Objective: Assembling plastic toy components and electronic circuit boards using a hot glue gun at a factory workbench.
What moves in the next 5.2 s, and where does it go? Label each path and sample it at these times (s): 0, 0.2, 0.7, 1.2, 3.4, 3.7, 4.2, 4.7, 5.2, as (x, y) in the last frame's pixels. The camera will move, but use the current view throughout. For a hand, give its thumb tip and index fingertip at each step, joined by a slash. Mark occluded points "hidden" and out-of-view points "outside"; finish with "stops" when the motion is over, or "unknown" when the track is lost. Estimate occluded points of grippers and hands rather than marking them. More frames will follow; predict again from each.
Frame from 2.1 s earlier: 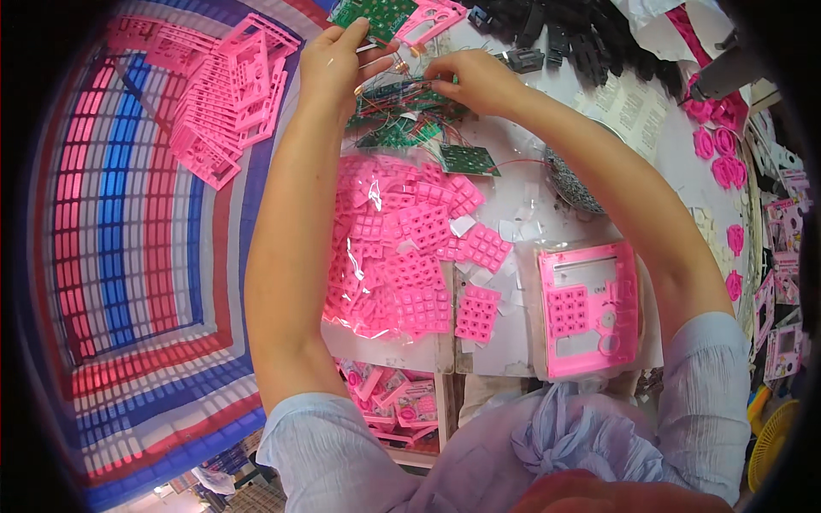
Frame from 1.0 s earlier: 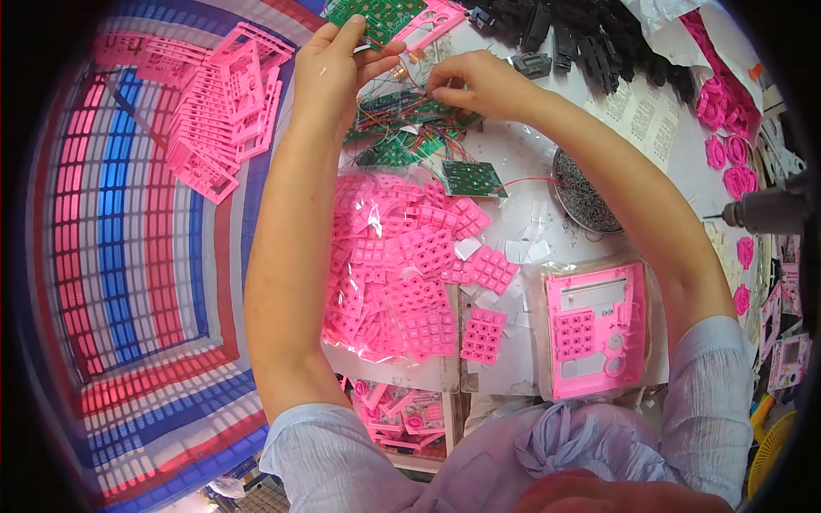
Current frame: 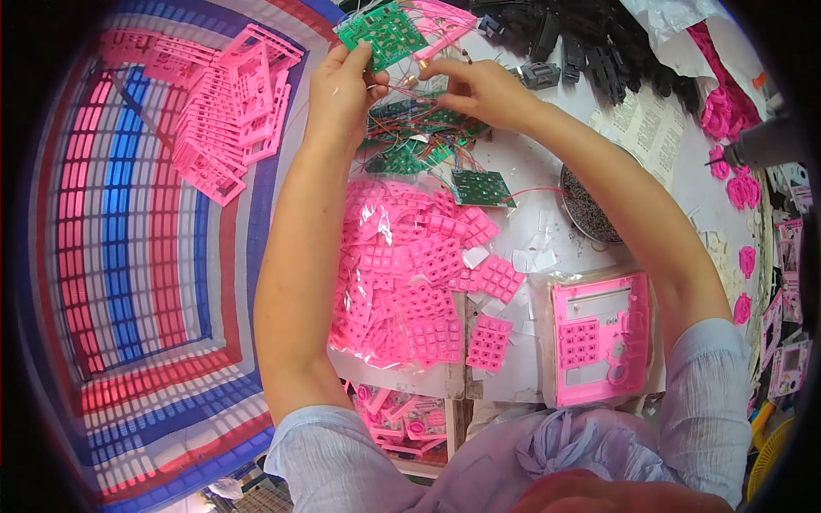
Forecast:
green and brown circuit board with wires: (381, 35) (381, 35) (381, 36) (407, 43) (651, 303) (597, 370) (589, 424) (512, 386) (513, 398)
left hand: (366, 43)/(376, 46) (367, 43)/(375, 46) (367, 44)/(376, 49) (394, 49)/(404, 57) (512, 252)/(425, 172) (587, 403)/(609, 334) (535, 439)/(538, 410) (518, 405)/(534, 377) (523, 422)/(548, 377)
right hand: (444, 101)/(424, 81) (442, 111)/(417, 94) (440, 111)/(432, 97) (466, 87)/(472, 78) unknown

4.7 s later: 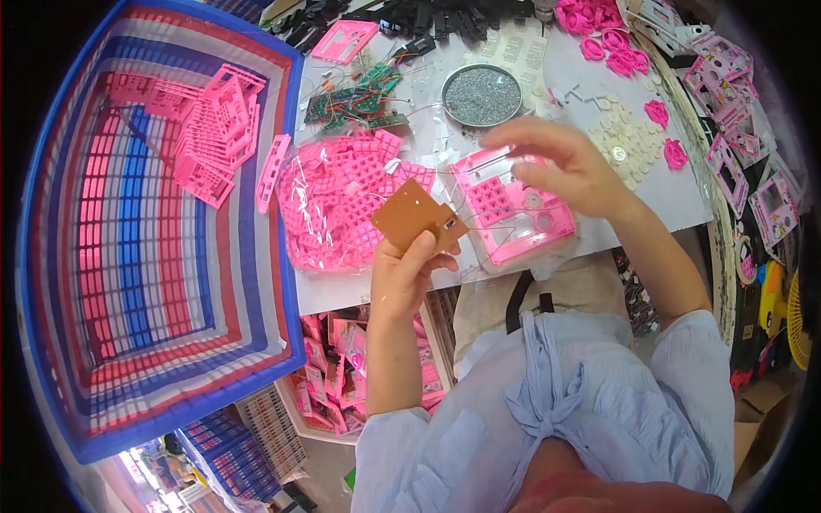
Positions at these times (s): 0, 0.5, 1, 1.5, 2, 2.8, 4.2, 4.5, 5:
green and brown circuit board with wires: (417, 219) (409, 214) (452, 216) (531, 274) (532, 257) (498, 205) (491, 203) (490, 202) (491, 195)
left hand: (426, 233)/(439, 216) (418, 226)/(438, 200) (469, 229)/(481, 218) (536, 287)/(542, 278) (532, 301)/(539, 267) (474, 278)/(467, 247) (488, 104)/(484, 99) (476, 76)/(471, 77) (496, 200)/(489, 199)
right hand: (513, 168)/(489, 148) (471, 226)/(446, 210) (514, 190)/(504, 192) (650, 271)/(641, 232) (542, 269)/(514, 243) (494, 203)/(485, 183) (515, 247)/(502, 214) stops

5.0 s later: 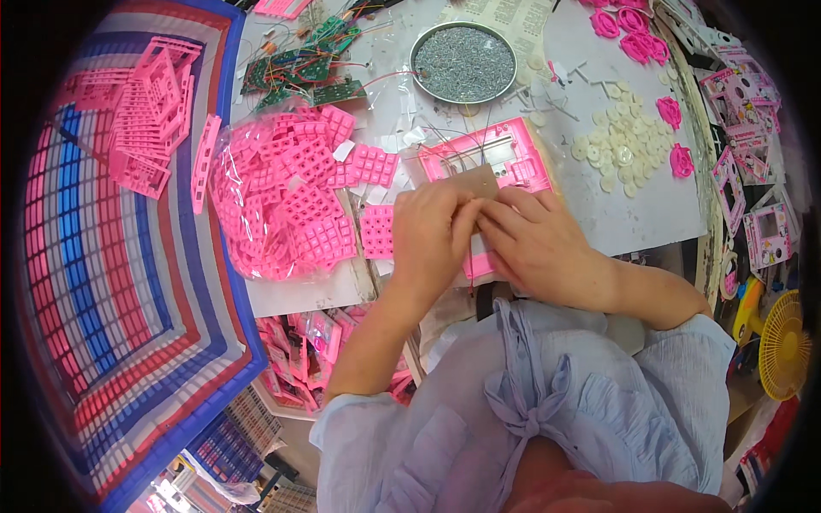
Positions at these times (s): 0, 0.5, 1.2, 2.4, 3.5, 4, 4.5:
gray electric screwdriver: hidden hidden (704, 164) (610, 95) (612, 207) (652, 176) (575, 98)
left hand: (475, 200)/(467, 198) (476, 221)/(480, 211) (494, 232)/(491, 226) (481, 224)/(478, 219) (471, 254)/(466, 241) (479, 243)/(470, 237) (459, 242)/(422, 207)

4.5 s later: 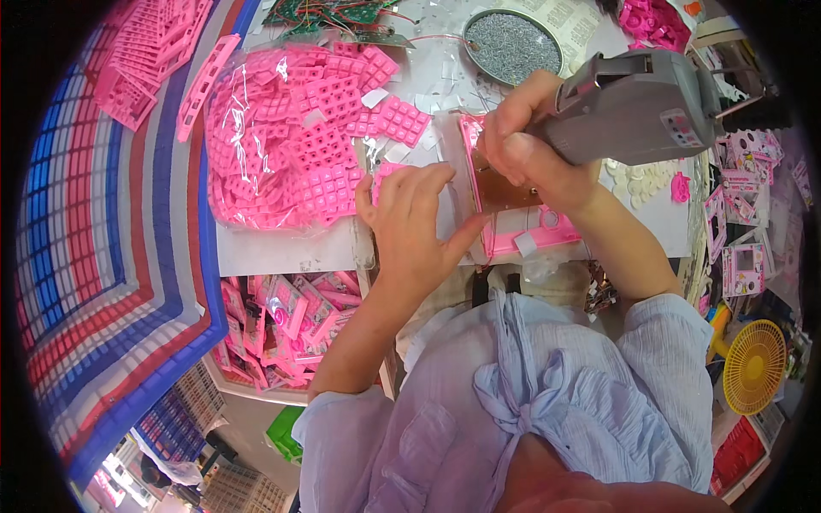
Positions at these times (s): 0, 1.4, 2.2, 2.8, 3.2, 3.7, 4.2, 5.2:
gray electric screwdriver: (629, 109) hidden hidden (566, 45) stops
left hand: (481, 217)/(455, 172) (491, 223)/(490, 217) (480, 222)/(479, 216) (513, 226)/(516, 217) (494, 220)/(496, 211) (496, 215)/(497, 198) (481, 198)/(483, 185) (472, 179)/(467, 203)
right hand: (514, 144)/(517, 127) (519, 215)/(514, 203) (518, 221)/(520, 206) (529, 227)/(523, 214) (532, 234)/(530, 220) (518, 237)/(516, 221) (527, 247)/(510, 224) (527, 242)/(497, 215)

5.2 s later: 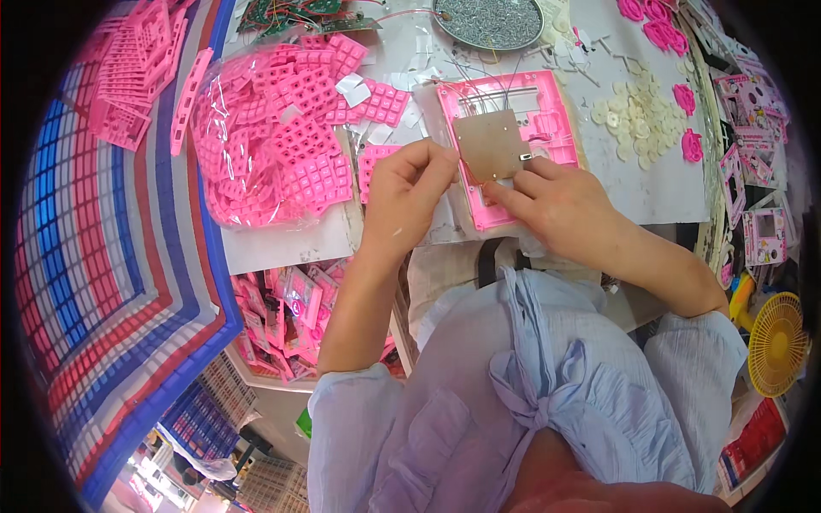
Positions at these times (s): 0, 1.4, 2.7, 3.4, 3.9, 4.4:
left hand: (453, 152)/(452, 177) (482, 193)/(479, 168) (529, 240)/(558, 208) (440, 98)/(427, 87) (477, 104)/(480, 92) (509, 98)/(504, 89)
right hand: (525, 213)/(489, 186) (568, 204)/(565, 191) (552, 153)/(547, 134) (512, 99)/(512, 95) (502, 135)/(498, 123) (532, 98)/(528, 68)

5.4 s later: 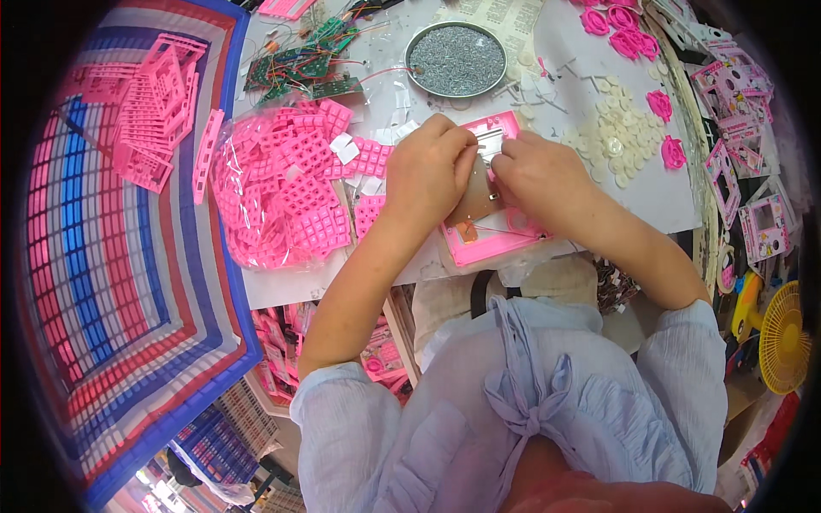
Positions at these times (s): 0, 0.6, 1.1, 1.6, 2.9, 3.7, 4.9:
left hand: (470, 149)/(468, 145) (489, 171)/(482, 163) (473, 151)/(467, 147) (486, 158)/(474, 149) (475, 146)/(470, 140) (433, 132)/(421, 129) (433, 144)/(430, 130)
right hand: (506, 183)/(507, 174) (511, 195)/(505, 182) (513, 189)/(513, 175) (514, 178)/(511, 167) (526, 180)/(501, 169) (519, 165)/(504, 149) (540, 173)/(513, 158)

